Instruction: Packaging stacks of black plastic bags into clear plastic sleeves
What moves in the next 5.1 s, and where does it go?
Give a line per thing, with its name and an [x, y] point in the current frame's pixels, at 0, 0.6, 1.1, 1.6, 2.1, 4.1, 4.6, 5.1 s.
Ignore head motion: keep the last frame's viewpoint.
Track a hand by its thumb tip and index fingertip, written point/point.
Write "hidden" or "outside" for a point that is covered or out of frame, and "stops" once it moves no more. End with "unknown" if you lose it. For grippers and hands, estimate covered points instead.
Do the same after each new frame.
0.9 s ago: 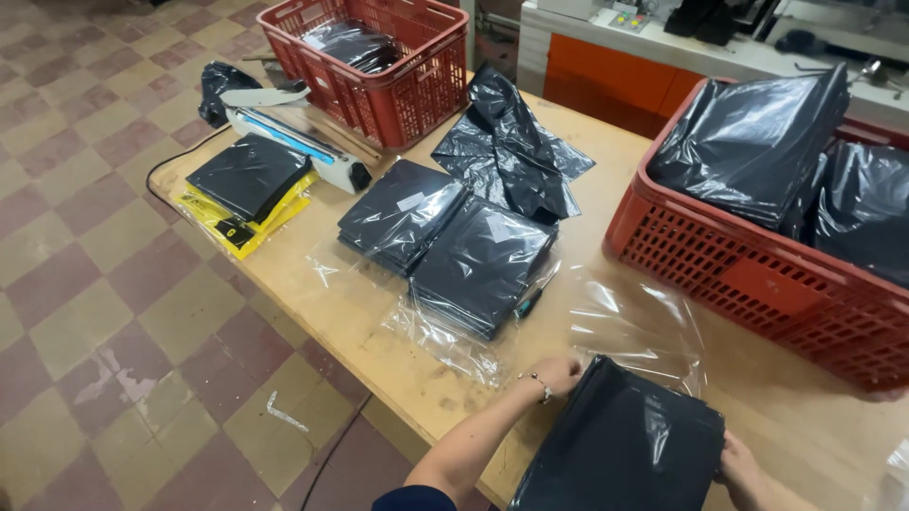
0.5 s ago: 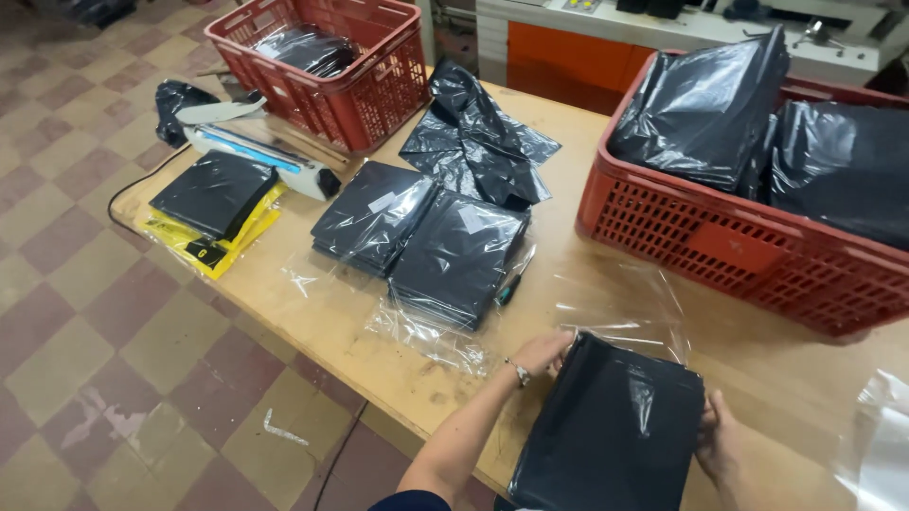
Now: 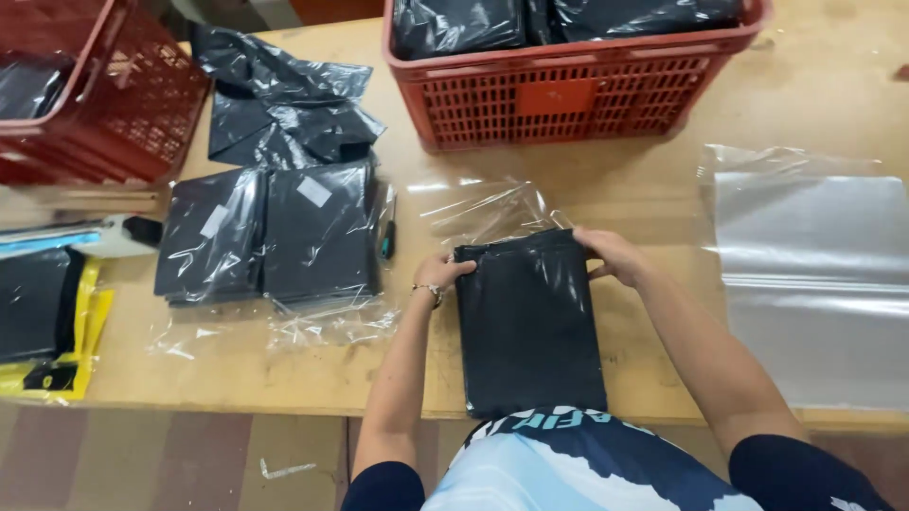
stack of black bags in clear sleeve: [528, 321] [533, 325] [526, 308] [527, 293] [534, 294] [529, 293] [531, 303] [522, 239]
left hand: [480, 267]/[460, 267] [466, 273]/[457, 277] [455, 295]/[454, 294] [473, 276]/[468, 275] [470, 283]/[470, 302] [458, 309]/[458, 327] [402, 247]/[411, 271] [463, 323]/[460, 348]
right hand: [575, 229]/[576, 249] [573, 247]/[596, 265] [581, 260]/[574, 256] unknown

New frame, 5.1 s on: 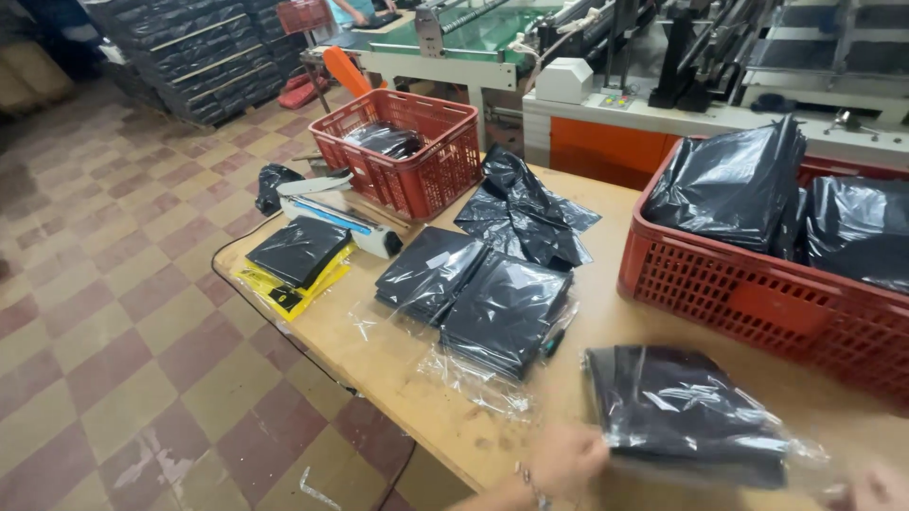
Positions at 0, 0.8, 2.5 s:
stack of black bags in clear sleeve: [685, 412] [677, 441] [655, 440]
left hand: [604, 441]/[588, 463] outside outside
right hand: [844, 460]/[825, 461] outside outside

